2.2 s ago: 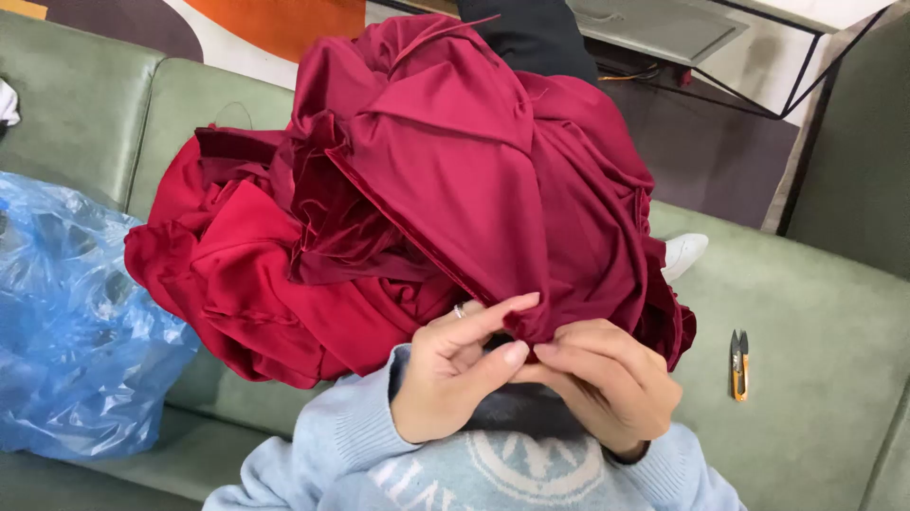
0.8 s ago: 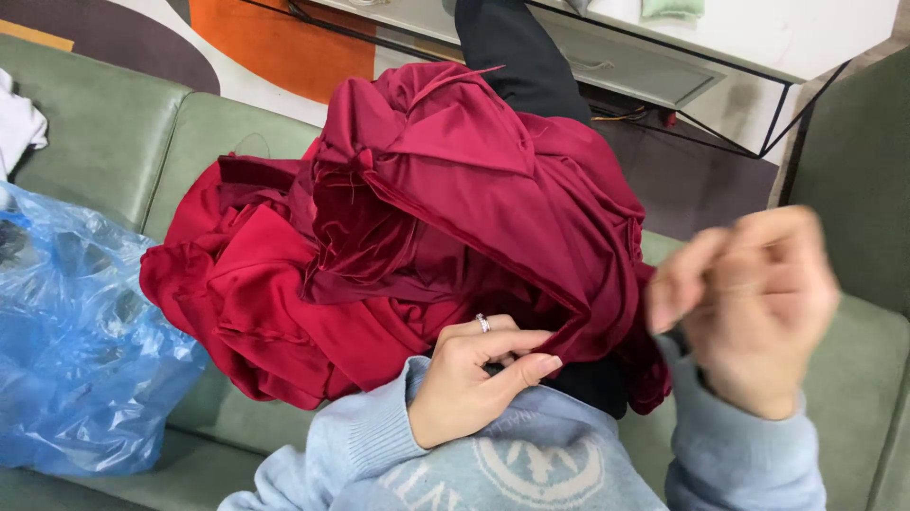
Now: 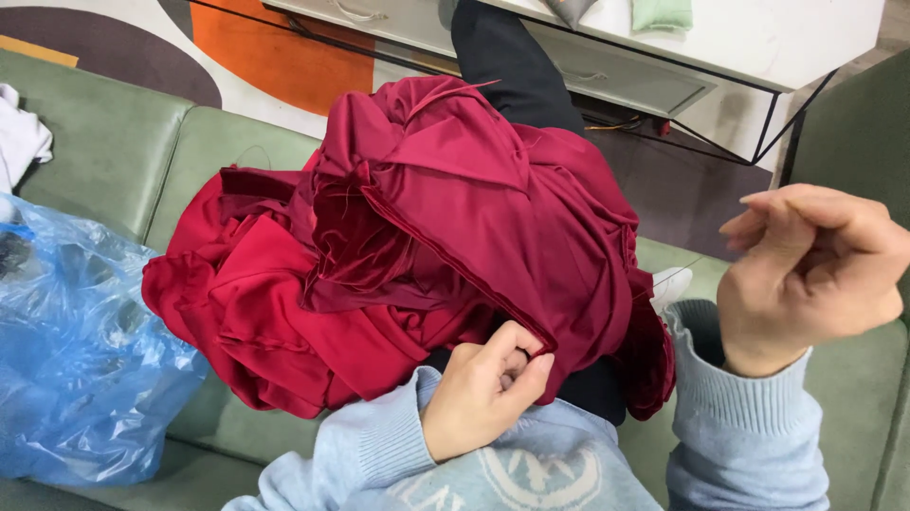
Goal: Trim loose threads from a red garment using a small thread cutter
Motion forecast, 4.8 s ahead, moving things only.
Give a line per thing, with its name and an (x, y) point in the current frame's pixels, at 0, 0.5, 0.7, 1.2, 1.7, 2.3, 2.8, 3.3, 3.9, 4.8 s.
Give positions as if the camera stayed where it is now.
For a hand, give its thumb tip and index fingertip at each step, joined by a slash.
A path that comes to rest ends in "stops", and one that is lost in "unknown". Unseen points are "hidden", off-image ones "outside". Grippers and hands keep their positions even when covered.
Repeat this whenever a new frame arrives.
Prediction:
dark red satin garment: (462, 234) (458, 236) (456, 231) (453, 224) stops
left hand: (547, 361)/(533, 364) (540, 359)/(529, 348) (543, 366)/(559, 352) (486, 322)/(440, 283) (502, 346)/(494, 316) (507, 359)/(493, 323) (505, 361)/(493, 326) (506, 362)/(496, 330) (512, 366)/(496, 327) (512, 358)/(491, 312)
right hand: (801, 188)/(801, 207) (688, 376)/(697, 400) (583, 421)/(582, 445) (555, 364)/(559, 373) (539, 359)/(532, 339) (539, 366)/(529, 349) (543, 366)/(532, 352) (530, 374)/(530, 355) (525, 376)/(533, 358) (525, 361)/(530, 344)

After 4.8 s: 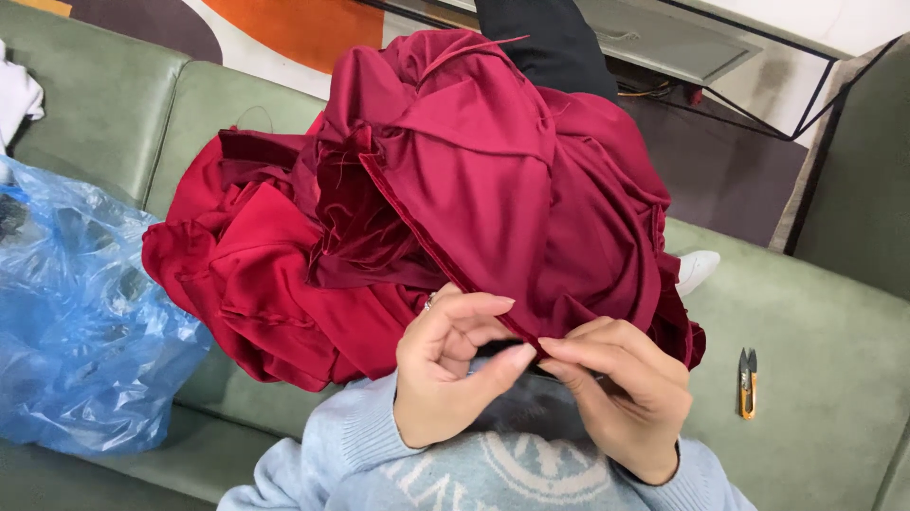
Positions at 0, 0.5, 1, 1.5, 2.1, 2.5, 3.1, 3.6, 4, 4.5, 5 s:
left hand: (529, 355)/(508, 304) (518, 350)/(506, 302) (517, 349)/(507, 306) (523, 356)/(511, 303) (525, 362)/(515, 302) (527, 356)/(503, 305) (514, 339)/(505, 302) (516, 346)/(504, 303) (517, 346)/(505, 307) (514, 341)/(514, 287) (525, 334)/(527, 284)
right hand: (543, 359)/(550, 341) (563, 361)/(549, 347) (543, 371)/(546, 348) (555, 363)/(550, 351) (550, 363)/(548, 352) (540, 357)/(541, 341) (548, 355)/(545, 342) (539, 361)/(542, 343) (534, 360)/(541, 347) (556, 348)/(532, 339) (538, 323)/(541, 317)

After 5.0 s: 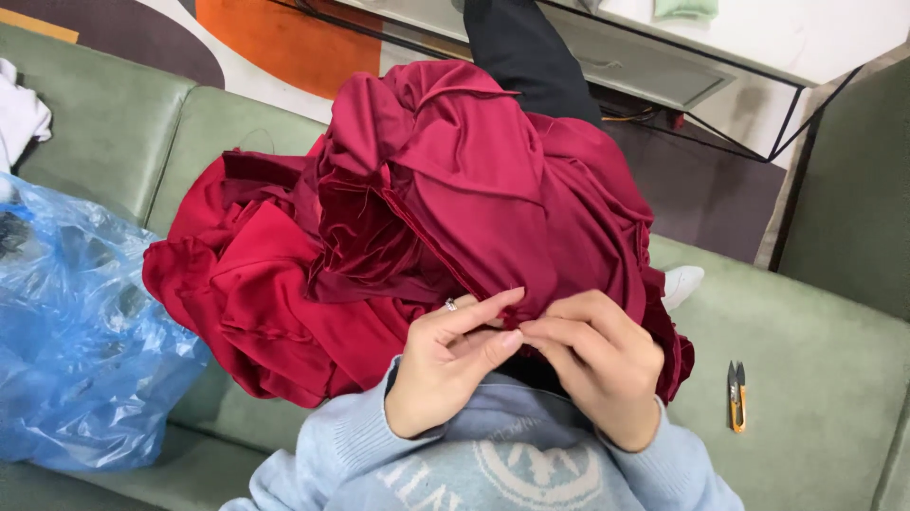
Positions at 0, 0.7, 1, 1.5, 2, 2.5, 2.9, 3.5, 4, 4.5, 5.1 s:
left hand: (516, 341)/(518, 294) (533, 350)/(510, 269) (529, 351)/(505, 269) (538, 351)/(538, 290) (503, 308)/(510, 286) (477, 324)/(471, 283) (480, 325)/(479, 290) (482, 337)/(475, 290) (484, 342)/(476, 294) (480, 340)/(469, 300) (485, 337)/(457, 284)
right hand: (528, 329)/(530, 323) (596, 249)/(599, 258) (625, 187)/(634, 209) (781, 111)/(766, 138) (688, 177)/(690, 178) (525, 340)/(526, 335) (511, 342)/(506, 321) (518, 345)/(508, 324) (515, 343)/(508, 331) (495, 353)/(504, 333) (491, 345)/(508, 330)

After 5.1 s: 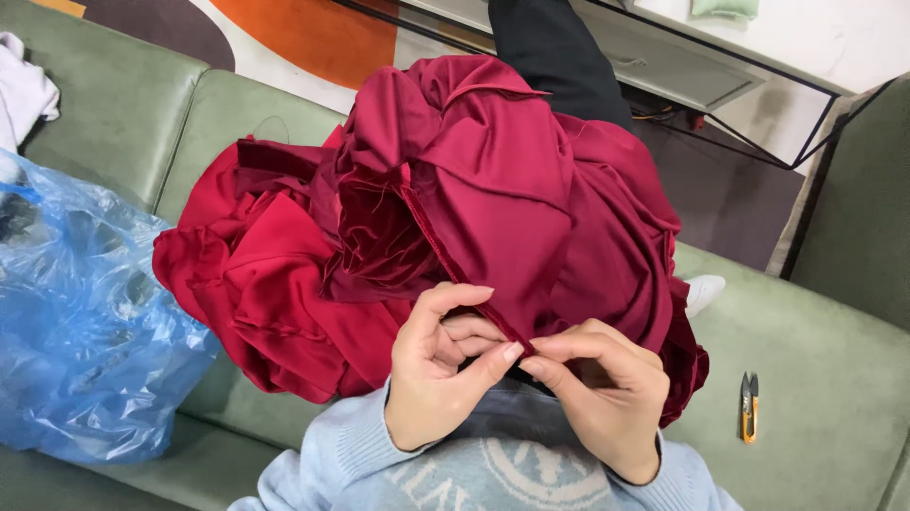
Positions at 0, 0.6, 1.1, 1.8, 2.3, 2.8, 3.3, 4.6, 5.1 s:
dark red satin garment: (485, 210) (488, 210) (488, 209) (489, 210) (490, 210) (490, 210) (492, 209) (492, 245) (475, 219)
left hand: (514, 353)/(487, 295) (500, 334)/(492, 305) (505, 346)/(493, 303) (507, 349)/(494, 305) (509, 355)/(496, 305) (509, 353)/(490, 308) (510, 355)/(498, 301) (530, 329)/(535, 289) unknown
right hand: (521, 361)/(539, 347) (529, 352)/(533, 336) (542, 341)/(538, 339) (540, 354)/(536, 344) (532, 354)/(534, 347) (514, 371)/(531, 349) (520, 364)/(529, 351) (569, 314)/(579, 328) (579, 293)/(574, 306)

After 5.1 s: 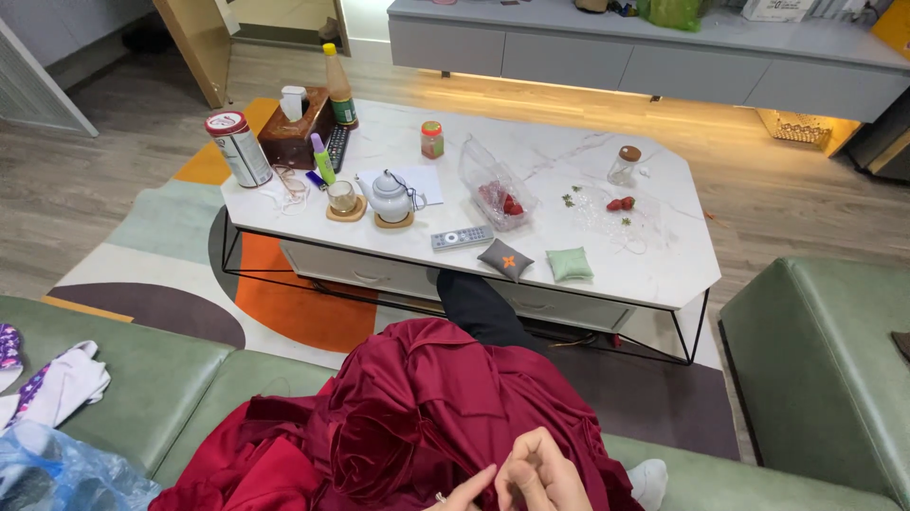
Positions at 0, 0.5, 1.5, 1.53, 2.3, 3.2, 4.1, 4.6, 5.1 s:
dark red satin garment: (437, 428) (433, 424) (438, 414) (437, 412) (437, 407) stops
right hand: (506, 456)/(510, 473) (568, 432)/(569, 445) (557, 434)/(566, 440) (552, 444)/(558, 450) outside/(481, 495) outside/(478, 500) outside/(478, 505) outside/(480, 507) outside/(482, 504)

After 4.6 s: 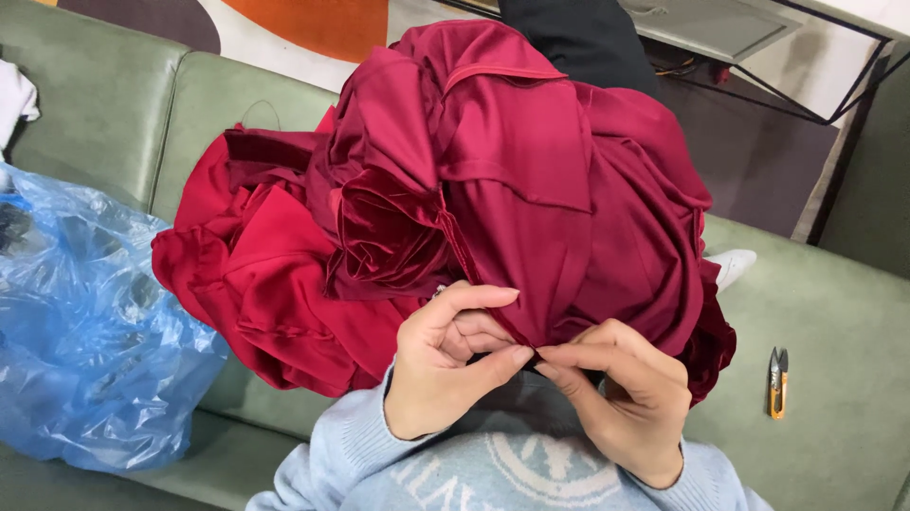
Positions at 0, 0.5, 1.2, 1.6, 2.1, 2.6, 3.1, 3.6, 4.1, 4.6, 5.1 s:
left hand: (528, 357)/(512, 292) (530, 359)/(512, 294) (512, 332)/(501, 290) (515, 337)/(502, 295) (517, 343)/(503, 290) (516, 343)/(500, 300) (521, 344)/(504, 291) (520, 341)/(501, 305) (526, 333)/(524, 282) (507, 327)/(508, 279) (499, 324)/(501, 283)
right hand: (539, 364)/(548, 351) (542, 358)/(552, 350) (543, 350)/(550, 335) (538, 356)/(546, 338) (536, 356)/(545, 343) (542, 354)/(546, 343) (540, 354)/(542, 345) (530, 356)/(545, 341) (532, 343)/(548, 333) (542, 338)/(541, 329) (552, 338)/(540, 333)

